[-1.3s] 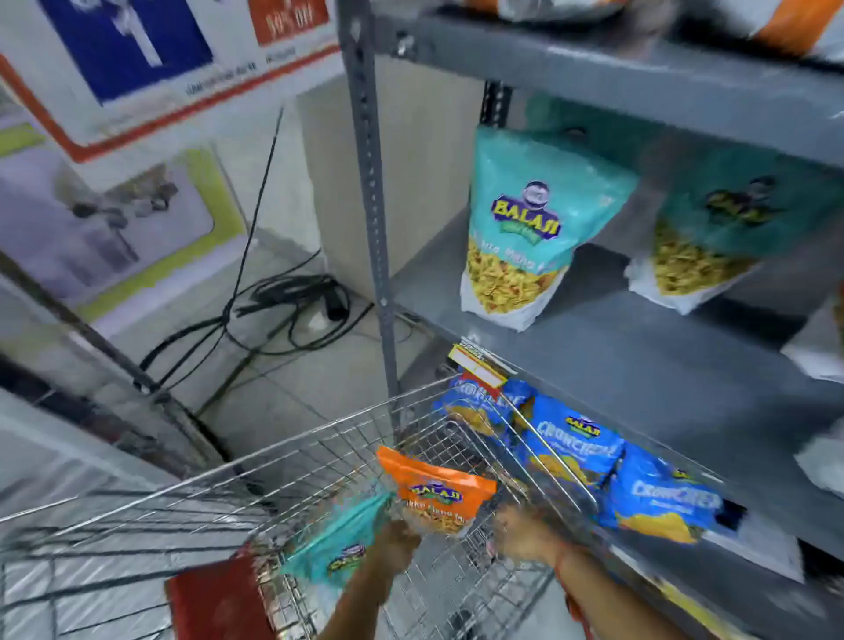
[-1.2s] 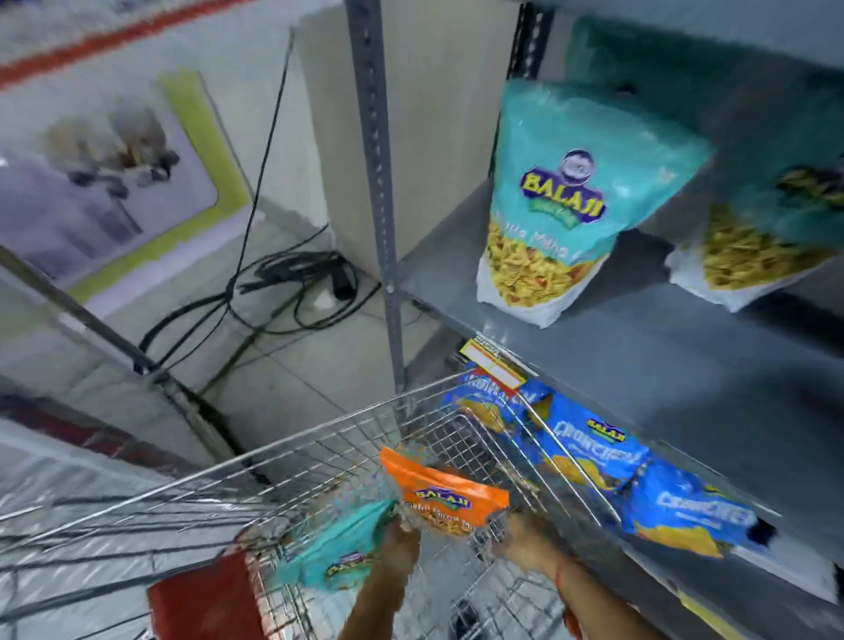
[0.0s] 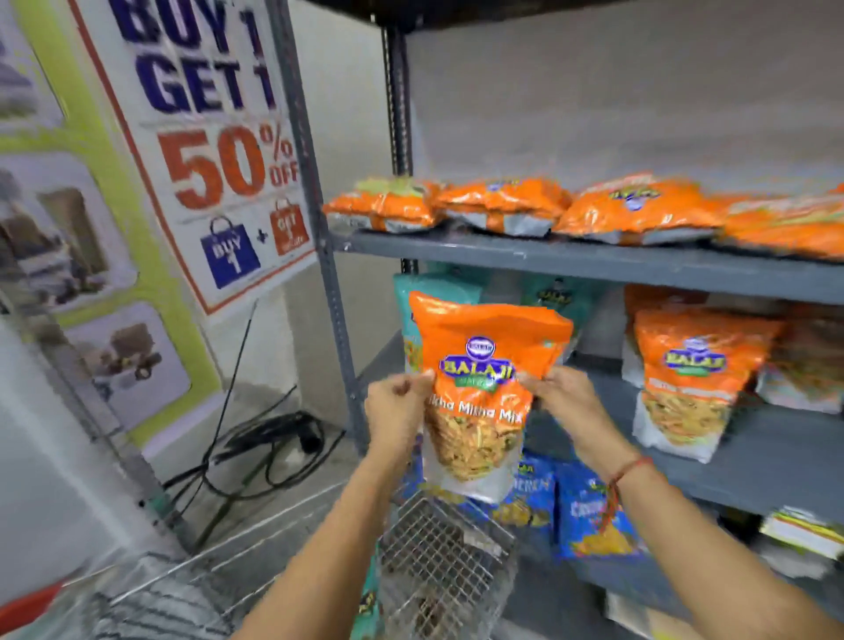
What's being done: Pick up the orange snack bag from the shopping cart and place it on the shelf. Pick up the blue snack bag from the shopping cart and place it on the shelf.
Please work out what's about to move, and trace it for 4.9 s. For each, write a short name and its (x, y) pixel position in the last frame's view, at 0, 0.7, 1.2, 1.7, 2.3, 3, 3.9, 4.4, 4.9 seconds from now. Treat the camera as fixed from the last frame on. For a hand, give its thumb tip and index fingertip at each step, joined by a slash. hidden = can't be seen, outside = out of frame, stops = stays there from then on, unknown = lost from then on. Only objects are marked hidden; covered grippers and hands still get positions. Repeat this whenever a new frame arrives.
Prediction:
orange Balaji Tikha Mitha Mix snack bag: (480, 393) (645, 359) outside outside outside hidden hidden hidden outside
teal-blue Balaji Khatta Mitha Mix snack bag: (367, 607) (367, 607) (367, 607) (367, 607) (367, 607) (367, 607) (348, 578) (392, 455) (533, 260)
left hand: (430, 369)/(431, 395) (593, 324)/(601, 337) (821, 396)/(834, 411) outside (803, 375)/(805, 369) (307, 521)/(303, 528) (319, 609)/(326, 621) (345, 437)/(352, 456) (469, 190)/(461, 219)
right hand: (515, 379)/(510, 384) (729, 330)/(711, 333) outside outside outside (407, 473)/(406, 460) (369, 557)/(372, 559) (428, 433)/(431, 437) (611, 164)/(622, 209)

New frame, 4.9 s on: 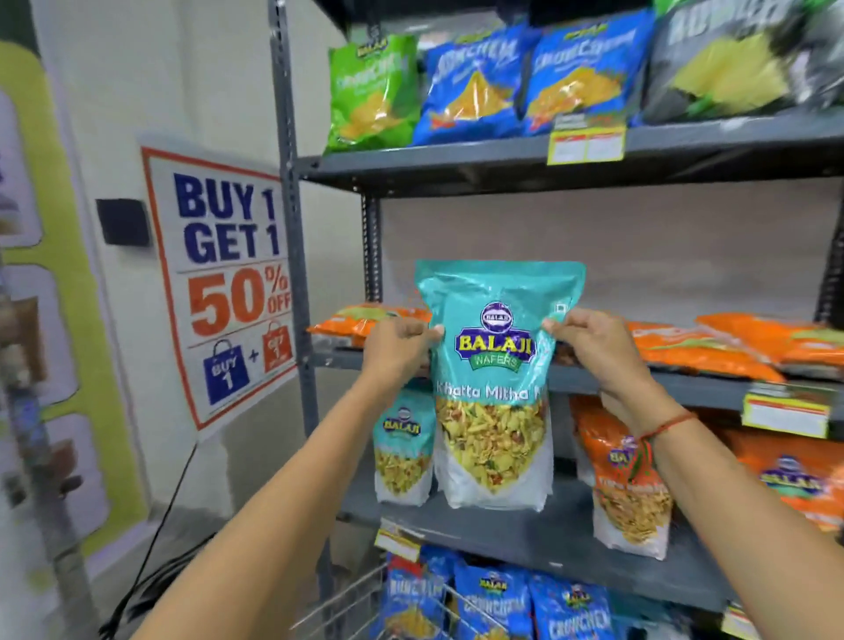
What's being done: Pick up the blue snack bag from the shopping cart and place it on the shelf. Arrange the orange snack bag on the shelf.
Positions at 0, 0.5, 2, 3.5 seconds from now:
teal-blue Balaji Khatta Mitha Mix snack bag: (494, 380) (528, 396) (517, 453) (534, 449)
left hand: (444, 328)/(438, 348) (482, 342)/(478, 357) (500, 462)/(486, 449) (725, 549)/(696, 502)
right hand: (542, 317)/(553, 345) (578, 350)/(570, 353) (526, 482)/(548, 459) (755, 536)/(783, 524)

